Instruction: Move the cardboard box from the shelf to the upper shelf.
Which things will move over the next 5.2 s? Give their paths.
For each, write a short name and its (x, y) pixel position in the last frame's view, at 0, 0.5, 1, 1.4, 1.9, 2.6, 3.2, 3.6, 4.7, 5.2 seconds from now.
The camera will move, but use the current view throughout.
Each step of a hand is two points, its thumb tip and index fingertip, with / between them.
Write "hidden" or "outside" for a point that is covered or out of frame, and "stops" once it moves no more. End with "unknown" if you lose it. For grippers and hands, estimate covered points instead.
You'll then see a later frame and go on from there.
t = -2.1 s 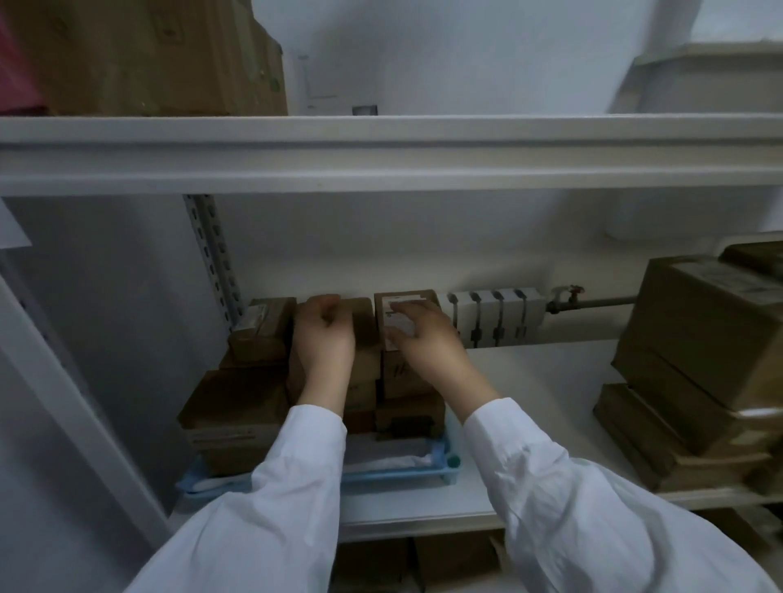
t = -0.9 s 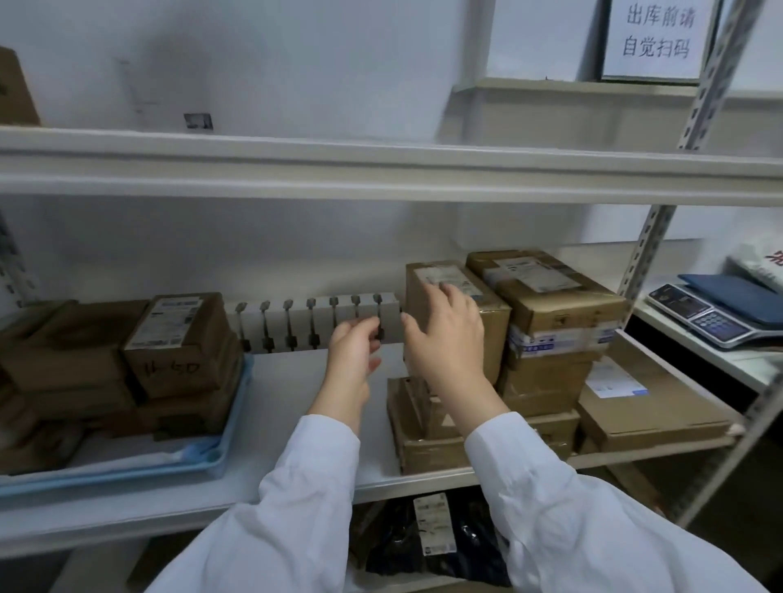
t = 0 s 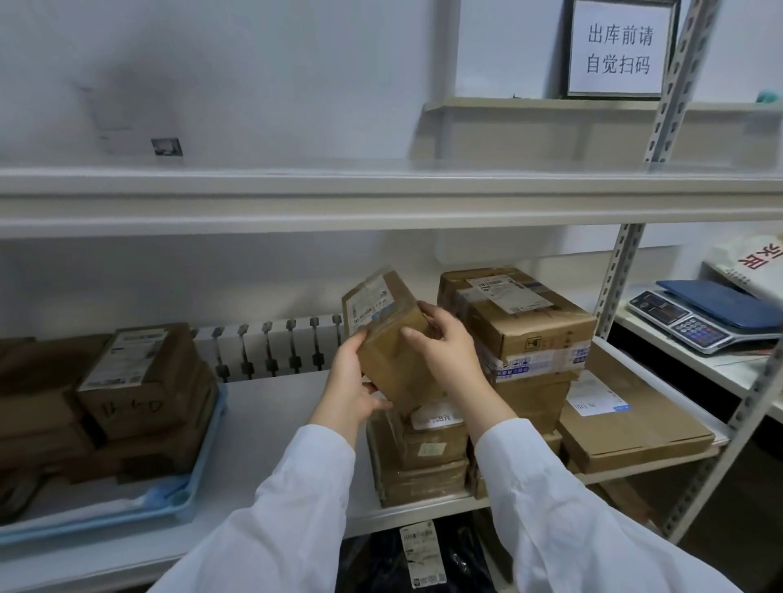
cardboard box with white and blue shipping label: (394, 340) (356, 342) (297, 356) (248, 395) (246, 361) (208, 325) (73, 74) (127, 53) (201, 103) (183, 98)
left hand: (369, 327)/(381, 342) (327, 339)/(326, 342) (262, 370)/(245, 356) (176, 409)/(178, 388) (109, 419)/(161, 321) outside/(3, 267) unknown
right hand: (401, 324)/(416, 298) (360, 318)/(380, 309) (299, 333)/(321, 321) (264, 355)/(309, 357) (256, 336)/(280, 353) (301, 260)/(341, 289) (256, 45)/(307, 143) (260, 64)/(306, 117) (306, 148)/(313, 150) (305, 163)/(329, 127)

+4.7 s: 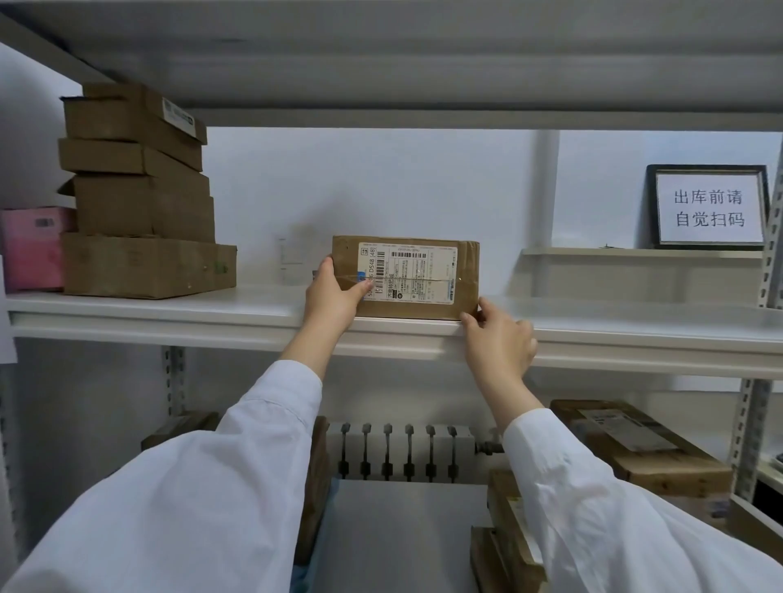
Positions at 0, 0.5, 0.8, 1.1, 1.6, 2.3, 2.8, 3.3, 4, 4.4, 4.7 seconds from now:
cardboard box with blue and white tape: (642, 459) (642, 459) (642, 459) (642, 459) (642, 459) (642, 455) (619, 463) (612, 462) (618, 317) (586, 287) (567, 291)
left hand: (371, 278)/(340, 258) (364, 283)/(317, 256) (387, 322)/(357, 291) (433, 381)/(440, 373) (555, 425)/(557, 417) (629, 427)/(582, 439) (581, 408)/(587, 439) (531, 389)/(554, 430) (502, 333)/(544, 333) (544, 271)/(541, 283) (563, 287)/(517, 276)
right hand: (471, 308)/(472, 307) (473, 319)/(487, 295) (485, 359)/(484, 343) (496, 403)/(489, 399) (634, 419)/(658, 398) (673, 435)/(711, 450) (703, 410)/(695, 410) (634, 395)/(690, 376) (607, 320)/(705, 265) (629, 295)/(646, 275) (599, 289)/(613, 266)

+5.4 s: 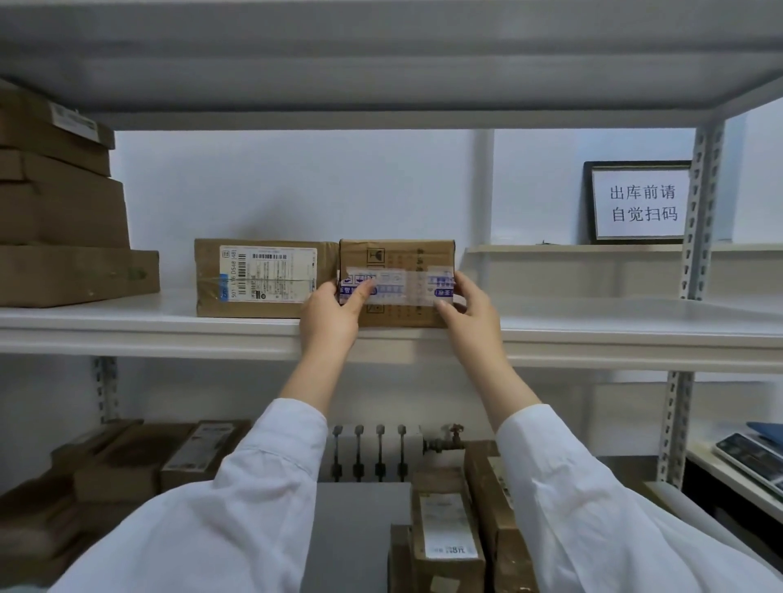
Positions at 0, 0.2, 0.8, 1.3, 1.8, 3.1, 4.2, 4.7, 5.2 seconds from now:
narrow cardboard box with pale square sticker: (445, 532) (445, 532) (445, 532) (445, 532) (445, 532) (423, 454) (488, 370) (485, 309) (492, 291)
left hand: (371, 276)/(348, 300) (362, 277)/(343, 294) (360, 290)/(323, 270) (380, 361)/(379, 348) (405, 499)/(399, 499) (390, 463)/(390, 469) (382, 351)/(421, 353) (445, 300)/(451, 313) (459, 313)/(449, 302)
right hand: (435, 298)/(439, 268) (435, 306)/(434, 271) (450, 312)/(444, 274) (453, 382)/(440, 374) (442, 508)/(457, 499) (433, 449)/(458, 456) (450, 380)/(555, 364) (498, 331)/(535, 312) (519, 299)/(537, 293)

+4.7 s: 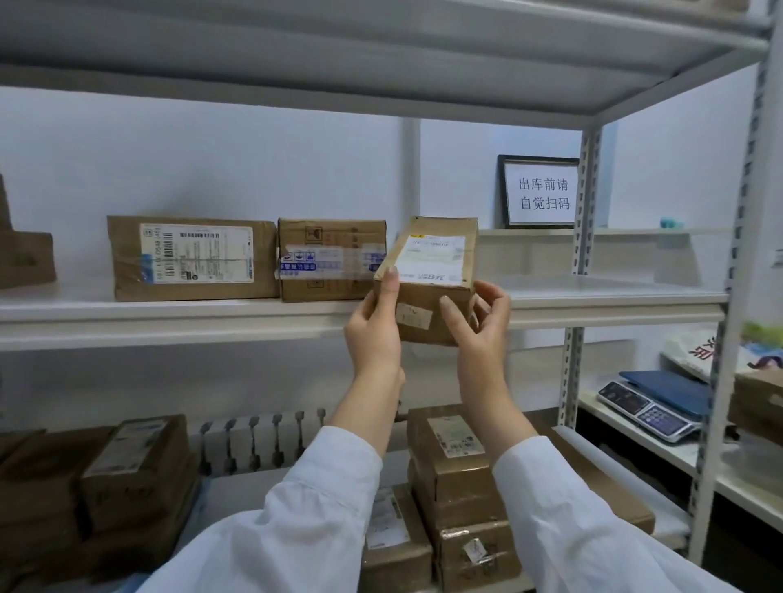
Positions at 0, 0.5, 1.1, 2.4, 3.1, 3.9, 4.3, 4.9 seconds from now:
flat creased cardboard box: (394, 538) (394, 538) (394, 538) (375, 522) (305, 438) (180, 286) (113, 186) (187, 175)
left hand: (394, 271)/(398, 283) (402, 285)/(393, 276) (347, 340)/(356, 340) (357, 519)/(337, 530) (318, 474)/(246, 417) (165, 332)/(84, 180) (93, 249)/outside (180, 216)/(81, 120)
right hand: (441, 295)/(468, 279) (453, 271)/(467, 266) (419, 343)/(427, 341) (389, 508)/(416, 509) (341, 410)/(359, 390) (262, 239)/(278, 237) (211, 185)/(247, 139) (231, 172)/(264, 132)

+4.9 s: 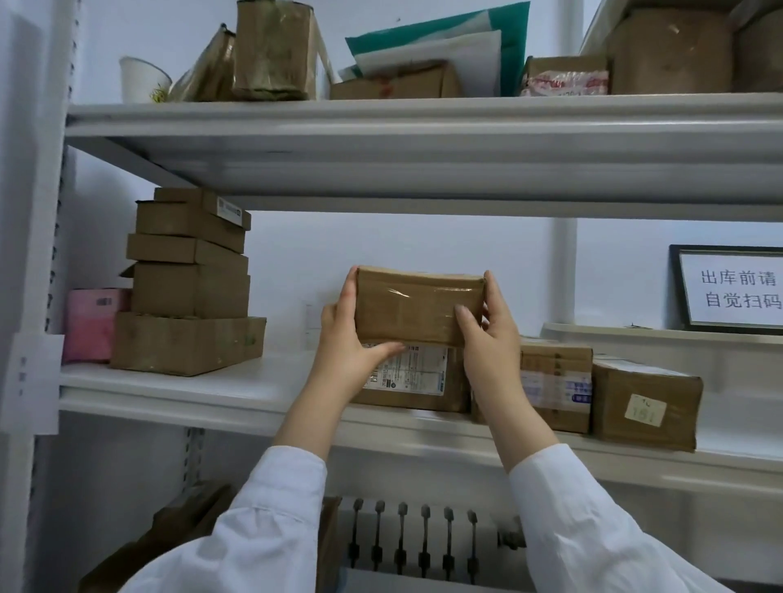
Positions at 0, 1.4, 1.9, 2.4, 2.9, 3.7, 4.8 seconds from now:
flat creased cardboard box: (420, 307) (397, 298) stops
left hand: (407, 341)/(350, 263) (359, 310)/(327, 296) (387, 380)/(376, 363) (488, 501)/(504, 511) outside outside (494, 518)/(511, 538)
right hand: (458, 305)/(485, 268) (445, 344)/(469, 288) (449, 406)/(450, 379) (553, 529)/(539, 511) outside/(695, 587) outside (731, 554)/(747, 551)

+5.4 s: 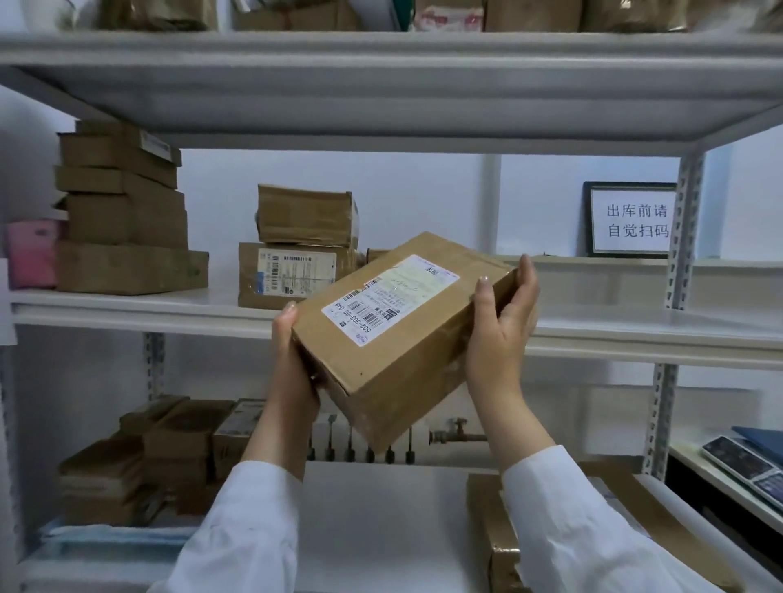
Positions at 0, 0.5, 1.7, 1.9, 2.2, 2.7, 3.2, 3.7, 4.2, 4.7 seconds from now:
plain cardboard box with white label: (401, 336) (410, 224) (409, 213) stops
cardboard box with black characters and small sticker: (493, 532) (493, 532) (493, 532) (493, 532) (493, 532) (493, 532) (493, 532) (512, 530) (502, 470) (476, 443)
left hand: (297, 301)/(345, 308) (343, 196)/(355, 243) (373, 246)/(359, 231) (383, 251)/(363, 242) (400, 297)/(394, 289) (451, 412)/(459, 406) (489, 498)/(475, 509) (503, 509)/(468, 534) (468, 439)/(452, 467) (434, 413)/(417, 437)
right hand: (484, 279)/(519, 251) (421, 272)/(466, 215) (450, 244)/(455, 217) (457, 257)/(466, 228) (483, 312)/(481, 294) (520, 416)/(514, 417) (530, 506)/(550, 506) (535, 506)/(547, 514) (524, 449)/(537, 451) (510, 405)/(525, 419)

